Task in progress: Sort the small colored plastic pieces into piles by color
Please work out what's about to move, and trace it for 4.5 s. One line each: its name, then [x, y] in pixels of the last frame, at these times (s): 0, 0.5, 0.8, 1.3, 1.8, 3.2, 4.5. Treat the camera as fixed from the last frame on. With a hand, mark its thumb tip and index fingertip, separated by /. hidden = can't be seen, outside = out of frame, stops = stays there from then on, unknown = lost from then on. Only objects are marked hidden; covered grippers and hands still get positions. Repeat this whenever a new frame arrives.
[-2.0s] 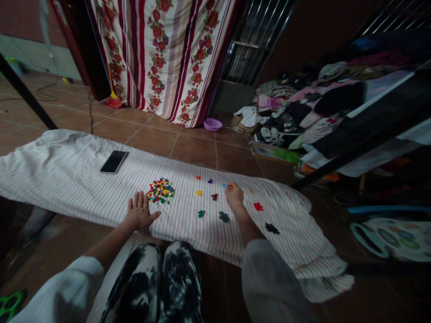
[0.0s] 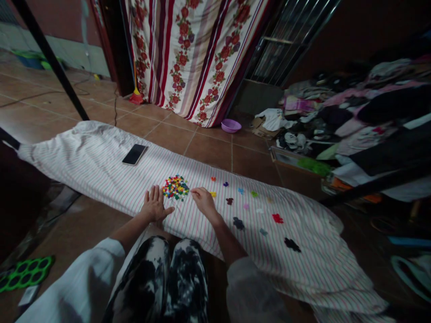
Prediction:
right hand: [198, 193]/[194, 191] [185, 199]/[180, 196] [184, 198]/[181, 196] [186, 201]/[183, 199] [197, 203]/[194, 200] [259, 213]/[253, 209] [262, 212]/[257, 205]

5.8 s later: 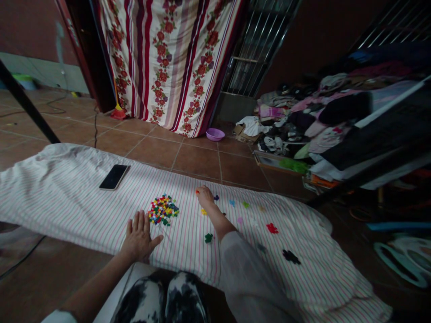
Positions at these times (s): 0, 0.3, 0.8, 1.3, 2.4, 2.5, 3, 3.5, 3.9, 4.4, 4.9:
dark blue plastic pieces: [216, 197] [216, 197] [216, 197] [216, 197] [213, 195] [211, 195] [208, 193] stops
right hand: [199, 193]/[196, 195] [199, 192]/[195, 194] [202, 194]/[196, 191] [202, 194]/[196, 191] [212, 197]/[210, 195] [210, 196]/[208, 194] [208, 194]/[204, 193] [206, 194]/[204, 195] [213, 193]/[209, 191] [232, 205]/[231, 200] [224, 200]/[221, 197]

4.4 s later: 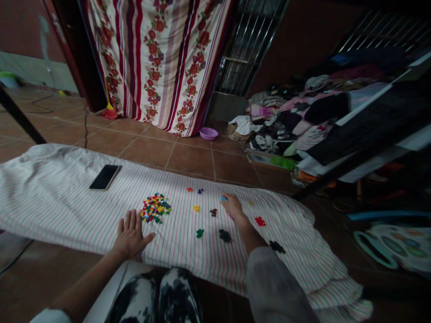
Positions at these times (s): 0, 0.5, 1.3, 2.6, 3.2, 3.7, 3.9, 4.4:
light blue plastic pieces: [224, 199] [217, 195] stops
lime green plastic pieces: [236, 200] [236, 200] [236, 200] [228, 198] stops
right hand: [223, 201]/[222, 197] [216, 197]/[213, 194] [217, 196]/[213, 191] [228, 199]/[225, 197] [226, 198]/[224, 196] [227, 199]/[224, 195] [228, 199]/[227, 196] [236, 200]/[233, 195]

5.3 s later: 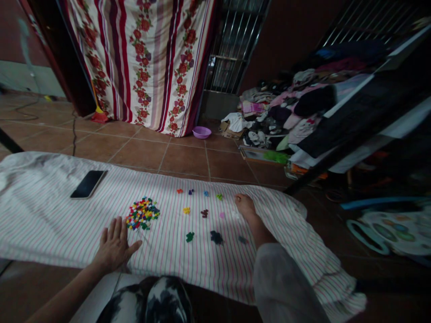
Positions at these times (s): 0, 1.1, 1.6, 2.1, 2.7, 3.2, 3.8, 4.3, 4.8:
right hand: [237, 199]/[234, 198] [231, 198]/[227, 196] [228, 195]/[224, 193] [187, 213]/[184, 210] [180, 211]/[177, 213] [181, 212]/[177, 209] [202, 217]/[199, 211] [196, 214]/[193, 213] [195, 214]/[192, 212]

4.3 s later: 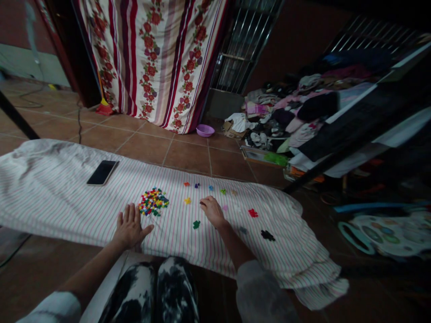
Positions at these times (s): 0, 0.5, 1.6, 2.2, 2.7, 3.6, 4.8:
pink plastic pieces: [226, 207] [226, 207] [224, 208] [217, 206] stops
white plastic pieces: hidden hidden [240, 211] hidden hidden [230, 208] [229, 209]
right hand: [202, 205]/[199, 204] [201, 206]/[199, 204] [223, 209]/[220, 205] [217, 207]/[214, 204] [216, 206]/[214, 201] [229, 209]/[225, 206] [252, 211]/[253, 208]

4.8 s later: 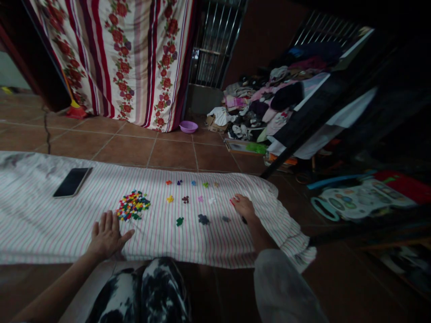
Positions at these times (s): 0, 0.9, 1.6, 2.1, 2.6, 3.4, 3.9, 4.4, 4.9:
red plastic pieces: [234, 201] [224, 201] stops
dark green plastic pieces: [179, 221] [179, 221] [179, 221] [179, 221] [179, 221] [166, 223] stops
right hand: [233, 199]/[234, 197] [221, 201]/[219, 198] [223, 203]/[224, 198] [219, 209]/[216, 205] [176, 224]/[175, 216] [164, 226]/[159, 221] [165, 223]/[162, 219] [201, 216]/[201, 213] [204, 215]/[205, 212]

